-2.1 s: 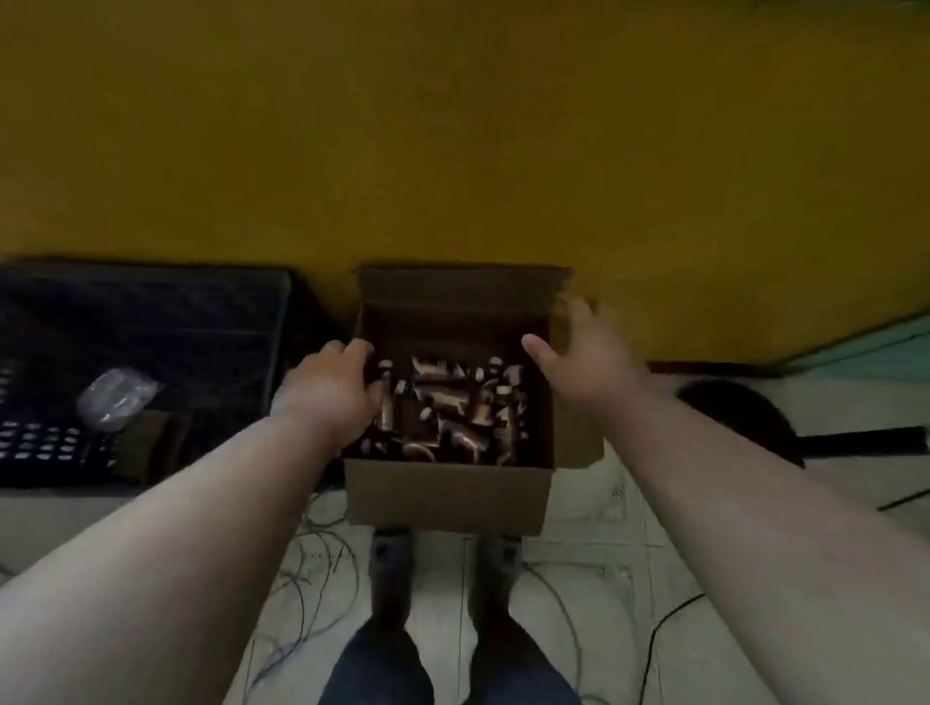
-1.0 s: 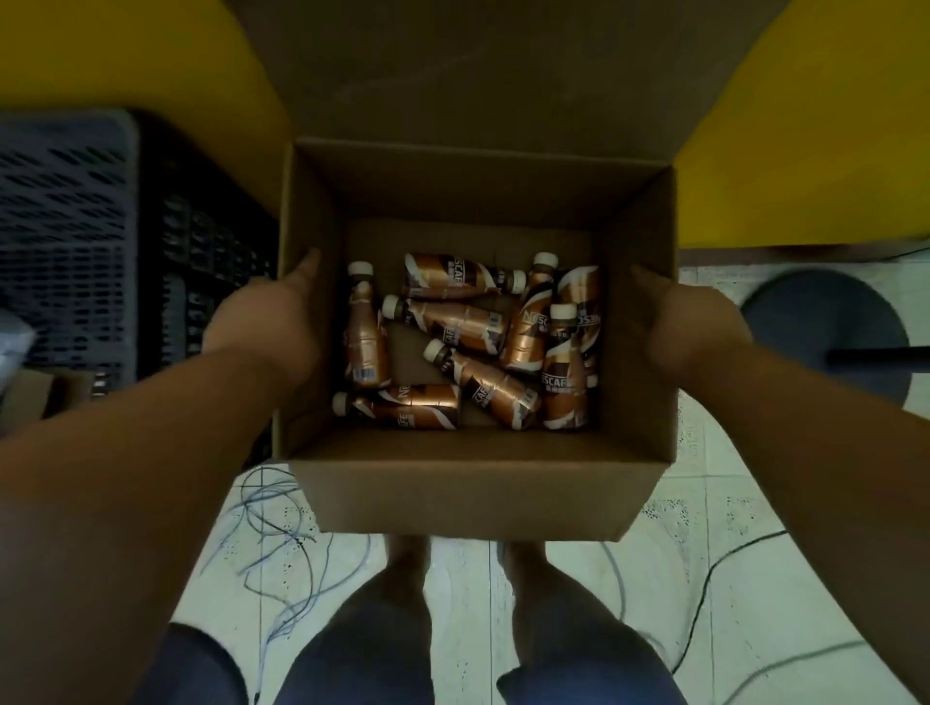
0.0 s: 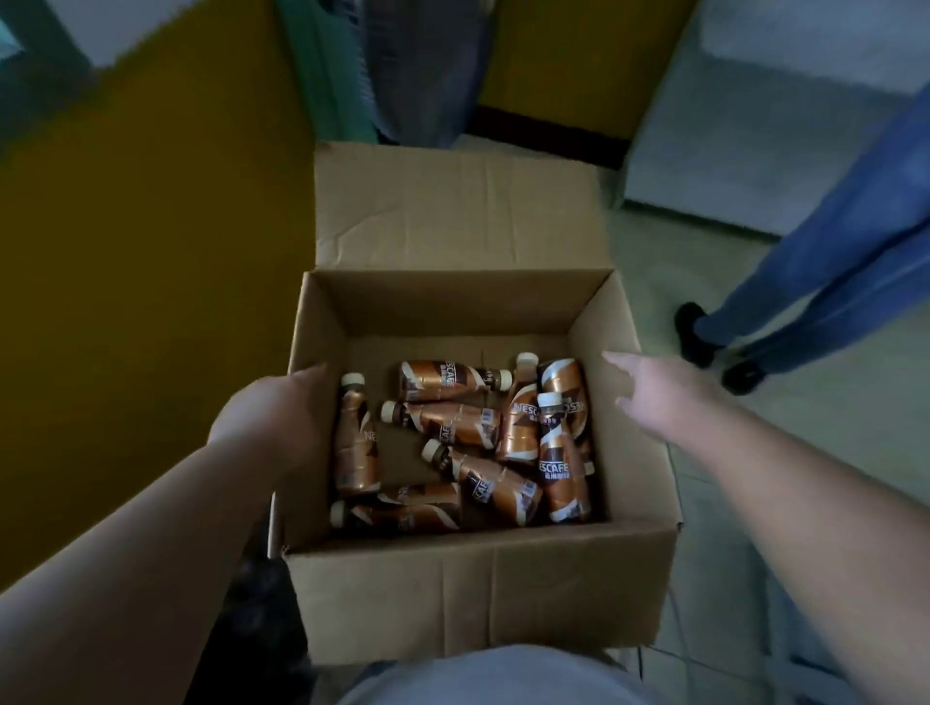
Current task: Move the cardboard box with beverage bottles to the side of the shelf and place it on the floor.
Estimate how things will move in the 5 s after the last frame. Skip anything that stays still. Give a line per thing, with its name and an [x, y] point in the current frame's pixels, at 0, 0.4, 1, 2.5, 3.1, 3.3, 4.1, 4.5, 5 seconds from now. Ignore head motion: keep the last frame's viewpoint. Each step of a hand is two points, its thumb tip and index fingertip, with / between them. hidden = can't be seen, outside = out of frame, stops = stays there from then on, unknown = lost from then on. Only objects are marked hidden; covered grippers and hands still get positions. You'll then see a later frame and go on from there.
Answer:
open cardboard box: [468, 407] [693, 389] outside outside outside outside outside outside [894, 459]
brown Nescafe bottle: [355, 440] [606, 359] [851, 306] outside outside outside outside outside outside
brown Nescafe bottle: [559, 462] [741, 488] [913, 496] outside outside outside outside outside outside
brown Nescafe bottle: [403, 510] [590, 438] [783, 369] outside outside outside outside outside outside
brown Nescafe bottle: [445, 423] [681, 382] [926, 357] outside outside outside outside outside [928, 469]
brown Nescafe bottle: [488, 483] [680, 457] [869, 421] outside outside outside outside outside outside
brown Nescafe bottle: [449, 381] [709, 347] outside outside outside outside outside outside [919, 464]
brown Nescafe bottle: [520, 413] [740, 416] outside outside outside outside outside outside [923, 443]
brown Nescafe bottle: [568, 404] [782, 439] outside outside outside outside outside outside [888, 421]
left hand: [289, 420]/[319, 352] [578, 313]/[610, 273] [873, 257]/[920, 252] outside outside outside outside outside outside
right hand: [618, 396]/[604, 347] [876, 444]/[862, 397] outside outside outside outside outside outside outside/[911, 402]

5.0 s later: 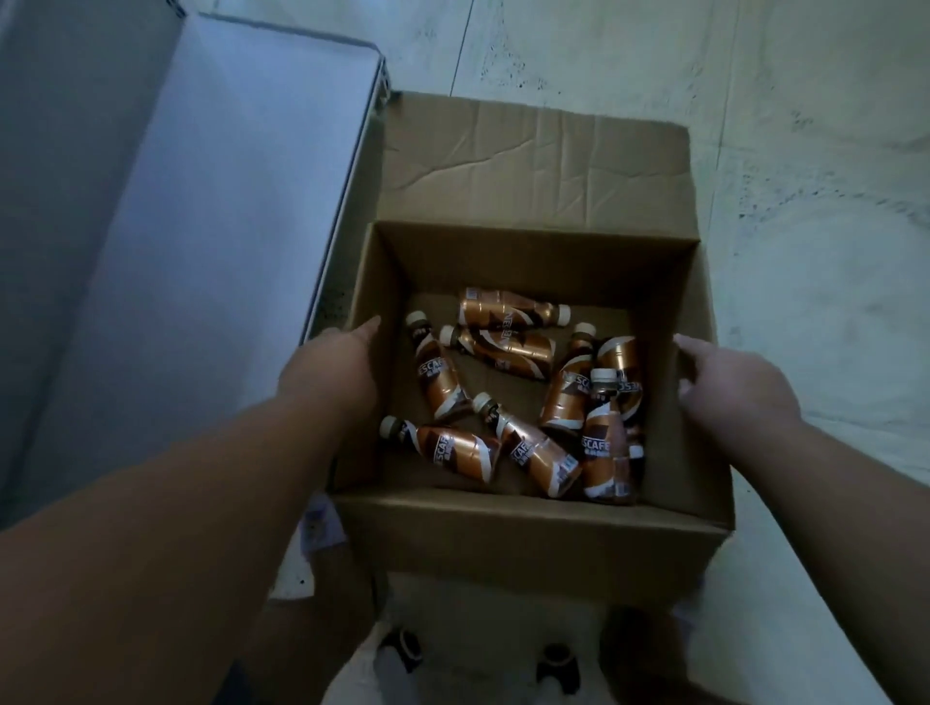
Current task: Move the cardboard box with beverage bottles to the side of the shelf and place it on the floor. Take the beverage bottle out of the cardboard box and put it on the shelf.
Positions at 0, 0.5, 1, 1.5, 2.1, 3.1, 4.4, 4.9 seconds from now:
open cardboard box: [533, 371] [517, 379] [519, 388] stops
brown Nescafe bottle: [437, 371] [419, 388] [421, 364] [441, 386] [204, 498] outside outside outside
brown Nescafe bottle: [604, 440] [568, 460] [571, 452] [560, 443] [405, 518] outside outside hidden
brown Nescafe bottle: [503, 349] [489, 369] stops
brown Nescafe bottle: [530, 448] [504, 459] [501, 444] stops
brown Nescafe bottle: [509, 310] [497, 336] [487, 334] stops
brown Nescafe bottle: [570, 381] [547, 400] stops
brown Nescafe bottle: [622, 381] [594, 401] stops
left hand: [351, 380]/[372, 305] [367, 395]/[382, 340] [444, 399]/[423, 372] [467, 384]/[435, 382] [187, 591]/[131, 499] unknown
right hand: [684, 379]/[676, 327] [655, 430]/[649, 372] [556, 425]/[590, 406] [547, 401]/[568, 397] [252, 403]/[325, 425] unknown

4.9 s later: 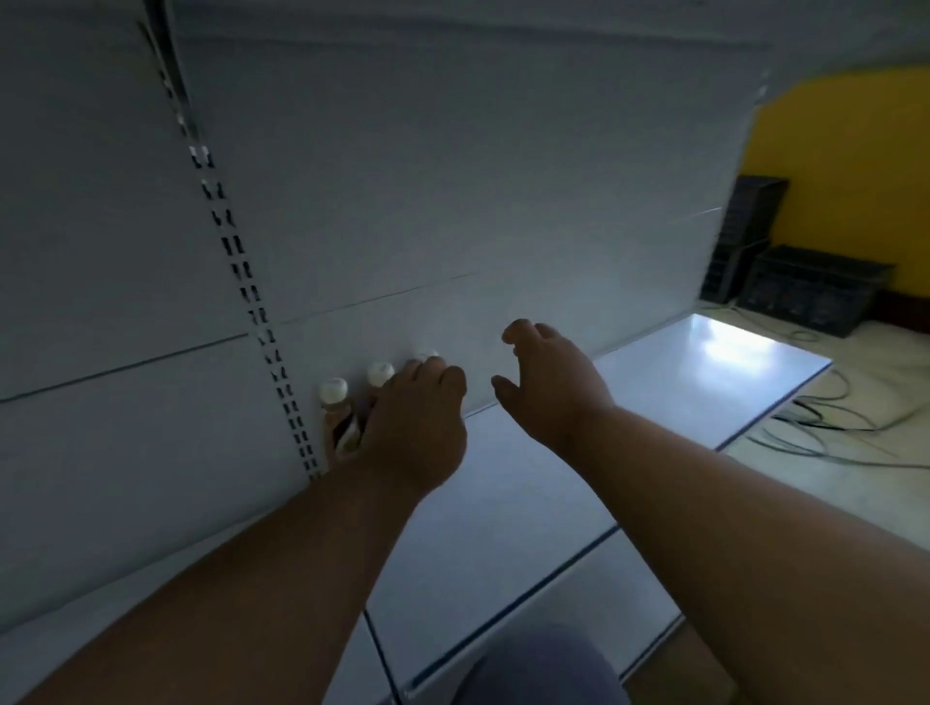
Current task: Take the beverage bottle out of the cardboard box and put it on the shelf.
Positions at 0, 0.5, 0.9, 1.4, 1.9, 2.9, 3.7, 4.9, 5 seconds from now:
brown Nescafe bottle: outside outside outside outside outside [490, 487] [464, 390] [455, 382] [455, 382]
brown Nescafe bottle: outside outside outside outside outside [592, 473] [506, 375] [497, 380] [497, 380]
left hand: [451, 417]/[451, 401] [848, 632]/[841, 596] outside outside outside [530, 421]/[515, 420] [486, 354]/[469, 340] [572, 491]/[556, 440] [641, 556]/[624, 488]
right hand: [494, 377]/[504, 336] [914, 596]/[911, 546] outside outside outside [580, 413]/[579, 430] [487, 354]/[502, 346] [627, 443]/[631, 384] [684, 490]/[689, 425]

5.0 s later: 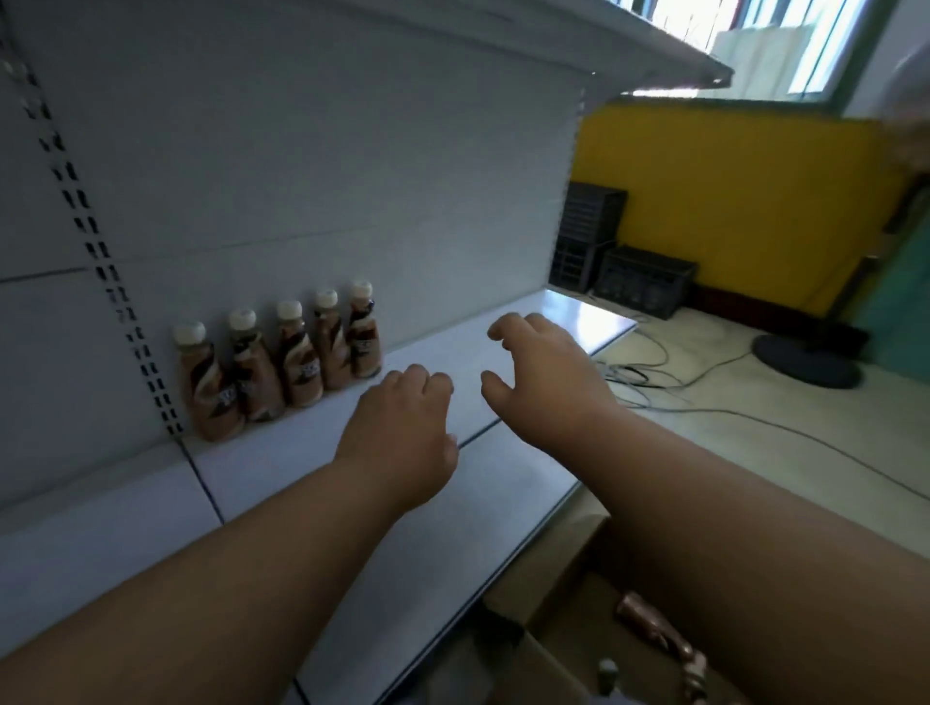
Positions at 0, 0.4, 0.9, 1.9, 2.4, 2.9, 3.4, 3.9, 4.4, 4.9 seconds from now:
brown Nescafe bottle: [610, 683] [610, 683] [610, 683] [598, 602] [413, 477] [366, 379] [405, 323] [395, 316] stops
brown Nescafe bottle: [651, 624] [651, 624] [651, 624] [669, 590] [497, 445] [432, 359] [431, 319] [414, 308] stops
left hand: [459, 428]/[450, 383] [608, 551]/[607, 513] [626, 644]/[620, 620] [611, 568]/[601, 566] [447, 422]/[441, 430] [394, 334]/[380, 326] [411, 306]/[409, 288] [400, 285]/[399, 273] [402, 290]/[398, 273] [489, 443]/[483, 410]
right hand: [481, 367]/[488, 325] [643, 507]/[647, 479] [652, 608]/[656, 591] [663, 569]/[674, 570] [486, 403]/[508, 389] [427, 330]/[438, 319] [421, 306]/[428, 294] [406, 292]/[414, 284] [422, 280]/[428, 249] [523, 391]/[532, 344]

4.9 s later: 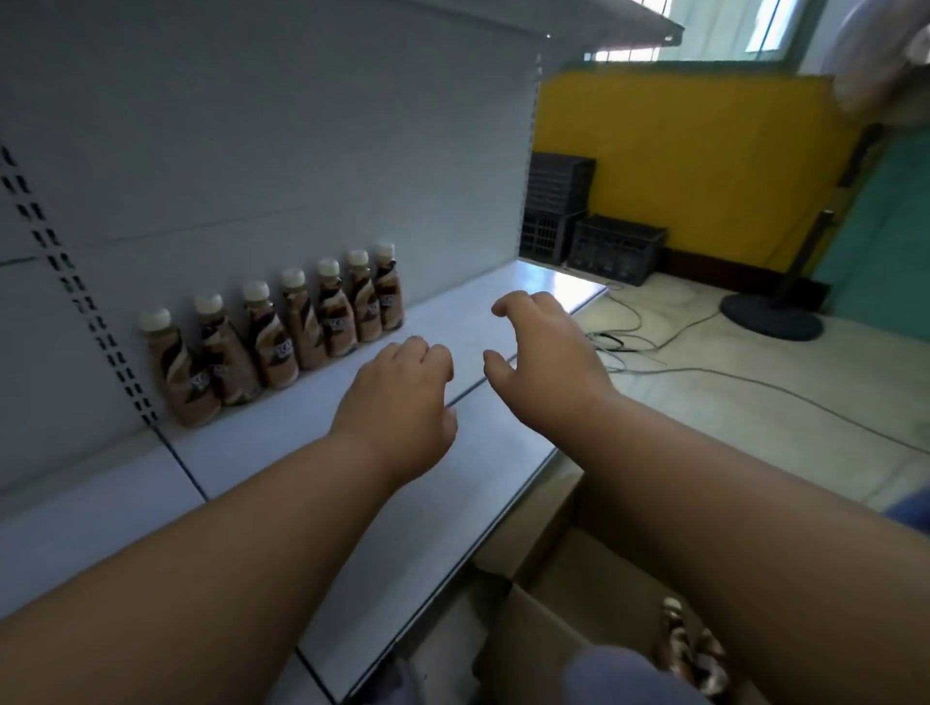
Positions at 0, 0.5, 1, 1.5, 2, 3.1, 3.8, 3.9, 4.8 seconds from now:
brown Nescafe bottle: [674, 640] [674, 640] [674, 640] [630, 617] [610, 553] [405, 347] [433, 286] [432, 281] [419, 269]
brown Nescafe bottle: [709, 664] [709, 664] [709, 664] [687, 659] [674, 548] [447, 330] [461, 279] [458, 276] [433, 260]
left hand: [457, 400]/[450, 369] [638, 581]/[636, 557] [666, 623]/[649, 624] [637, 595]/[622, 596] [622, 528]/[616, 522] [422, 318]/[418, 323] [443, 274]/[433, 261] [432, 262]/[433, 243] [415, 249]/[412, 223]
right hand: [486, 347]/[493, 302] [666, 519]/[673, 493] [697, 608]/[699, 593] [675, 619]/[699, 605] [658, 512]/[664, 531] [447, 329]/[434, 331] [451, 274]/[456, 268] [450, 270]/[454, 261] [430, 253]/[440, 243]

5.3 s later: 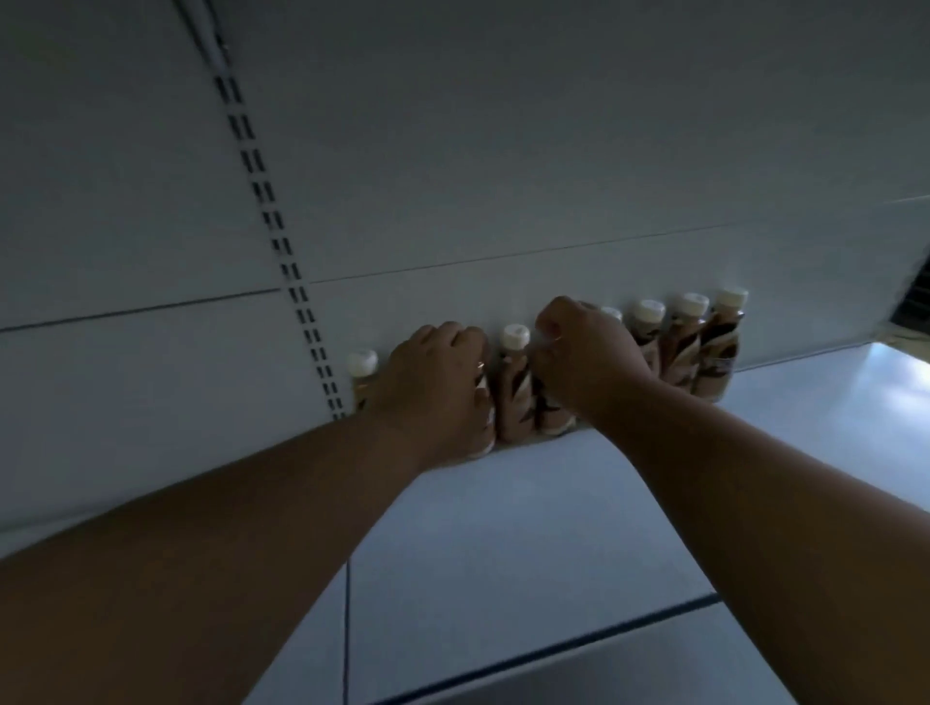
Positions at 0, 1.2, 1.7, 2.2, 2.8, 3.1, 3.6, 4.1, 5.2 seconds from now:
brown Nescafe bottle: [366, 385] [383, 413] [380, 412] [382, 410] [372, 409] [362, 388] stops
left hand: [480, 384]/[475, 367] [379, 357]/[374, 344] [373, 376]/[372, 344] [386, 399]/[357, 369] [388, 402]/[342, 371] [417, 421]/[411, 404] [488, 341]/[477, 318] [492, 354]/[482, 329] [483, 354]/[477, 327]
right hand: [533, 343]/[538, 325] [412, 346]/[417, 341] [412, 359]/[411, 334] [431, 367]/[422, 331] [409, 376]/[424, 348] [475, 411]/[485, 406] [521, 335]/[530, 308] [509, 335]/[501, 317] [500, 343]/[514, 320]

